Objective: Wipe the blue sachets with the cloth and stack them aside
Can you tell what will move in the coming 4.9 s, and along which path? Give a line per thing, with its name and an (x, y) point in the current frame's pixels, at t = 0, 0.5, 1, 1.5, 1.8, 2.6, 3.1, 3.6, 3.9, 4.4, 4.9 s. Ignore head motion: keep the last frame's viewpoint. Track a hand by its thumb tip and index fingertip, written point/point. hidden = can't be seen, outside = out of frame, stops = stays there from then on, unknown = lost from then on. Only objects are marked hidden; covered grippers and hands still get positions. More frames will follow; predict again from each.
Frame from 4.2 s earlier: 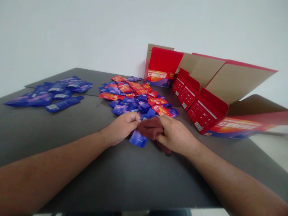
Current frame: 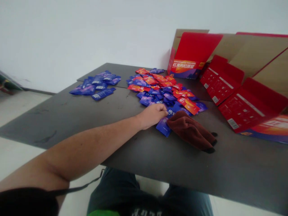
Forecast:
maroon cloth: (191, 130) (191, 130) (191, 130) (191, 130) (182, 124) (177, 125) (183, 116) (181, 121) (184, 116) (181, 121) (185, 115)

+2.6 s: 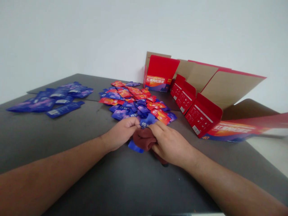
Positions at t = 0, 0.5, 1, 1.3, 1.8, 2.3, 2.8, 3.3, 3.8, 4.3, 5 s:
maroon cloth: (147, 140) (153, 129) (151, 135) (153, 129) (151, 134) (154, 128) (150, 136) (153, 130) (151, 133) (150, 134) (152, 130)
right hand: (155, 136)/(152, 132) (157, 131)/(155, 127) (156, 134)/(155, 130) (157, 131)/(157, 128) (156, 133)/(155, 130) (157, 131)/(157, 127) (156, 135)/(155, 132) (157, 133)/(157, 130) (156, 135)/(155, 131) (156, 134)/(156, 131) (156, 131)/(157, 128)

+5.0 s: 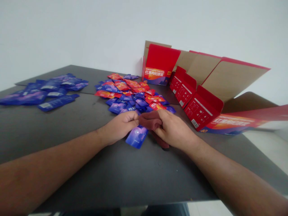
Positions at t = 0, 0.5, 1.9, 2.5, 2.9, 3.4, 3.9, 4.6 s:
blue sachet: (139, 133) (139, 124) (138, 123) (139, 125) (138, 127) (142, 131) (142, 131) (142, 123)
maroon cloth: (151, 123) (145, 133) (148, 132) (151, 126) (148, 131) (155, 119) (154, 121) (144, 138)
left hand: (142, 122)/(137, 126) (142, 120)/(136, 122) (140, 117)/(134, 119) (140, 117)/(135, 119) (140, 118)/(135, 120) (142, 122)/(138, 125) (142, 121)/(136, 123) (141, 120)/(135, 122)
right hand: (155, 125)/(156, 121) (152, 133)/(151, 128) (156, 132)/(151, 127) (155, 130)/(153, 126) (155, 131)/(153, 127) (157, 122)/(157, 119) (158, 125)/(156, 122) (153, 136)/(150, 131)

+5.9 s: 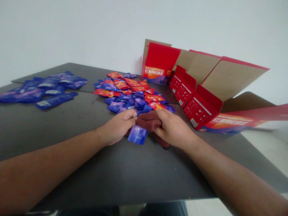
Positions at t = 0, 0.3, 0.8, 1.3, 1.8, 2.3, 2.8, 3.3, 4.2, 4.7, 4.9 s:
blue sachet: (140, 129) (140, 125) (139, 129) (140, 129) (141, 123) (139, 127) (140, 129) (139, 130) (129, 132) (140, 129) (143, 127)
maroon cloth: (150, 123) (145, 131) (151, 122) (154, 119) (145, 135) (147, 129) (154, 119) (152, 122) (159, 130) (161, 126) (161, 123)
left hand: (141, 119)/(135, 122) (141, 119)/(135, 122) (140, 119)/(135, 122) (140, 119)/(135, 122) (140, 119)/(135, 122) (141, 119)/(135, 122) (140, 119)/(134, 122) (141, 119)/(135, 122) (141, 123)/(139, 130) (142, 116)/(142, 119) (143, 118)/(139, 122)
right hand: (155, 126)/(153, 122) (154, 130)/(152, 126) (155, 126)/(154, 122) (156, 124)/(154, 119) (154, 133)/(150, 128) (155, 129)/(153, 125) (157, 124)/(157, 120) (157, 126)/(151, 120) (157, 125)/(150, 119) (156, 120)/(153, 117) (155, 117)/(152, 114)

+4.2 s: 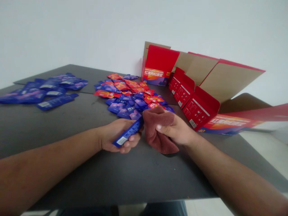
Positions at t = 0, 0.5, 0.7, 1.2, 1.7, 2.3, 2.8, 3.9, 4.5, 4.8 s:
blue sachet: (129, 132) (140, 129) (143, 128) (139, 132) (140, 129) (139, 130) (140, 124) (140, 123) (138, 128) (138, 126)
maroon cloth: (158, 130) (160, 126) (161, 124) (151, 122) (147, 130) (147, 129) (140, 144) (141, 140) (148, 126) (146, 129)
left hand: (140, 123)/(139, 131) (142, 117)/(142, 120) (142, 119)/(139, 123) (140, 122)/(135, 124) (139, 121)/(134, 123) (139, 120)/(134, 123) (138, 119)/(133, 123) stops
right hand: (156, 126)/(150, 120) (155, 121)/(152, 118) (154, 118)/(151, 115) (156, 125)/(153, 120) (155, 129)/(153, 126) (153, 131)/(150, 127) (148, 140)/(143, 134) (150, 137)/(146, 132) (152, 131)/(150, 126) (151, 133)/(149, 128)

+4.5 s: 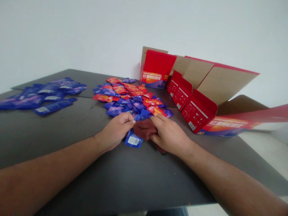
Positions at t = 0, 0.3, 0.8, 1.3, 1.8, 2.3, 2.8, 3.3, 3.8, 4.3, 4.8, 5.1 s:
maroon cloth: (147, 130) (145, 133) (143, 136) (140, 142) (146, 131) (140, 140) (143, 136) (152, 124) (147, 130) (151, 125) (147, 131) (146, 133)
right hand: (151, 134)/(149, 130) (150, 137)/(148, 132) (150, 137)/(147, 133) (148, 139)/(145, 134) (150, 134)/(149, 131) (148, 139)/(147, 135) (150, 136)/(149, 132) (155, 128)/(154, 125) (153, 130)/(152, 127) (154, 128)/(154, 126) (153, 131)/(152, 129) (153, 131)/(152, 129)

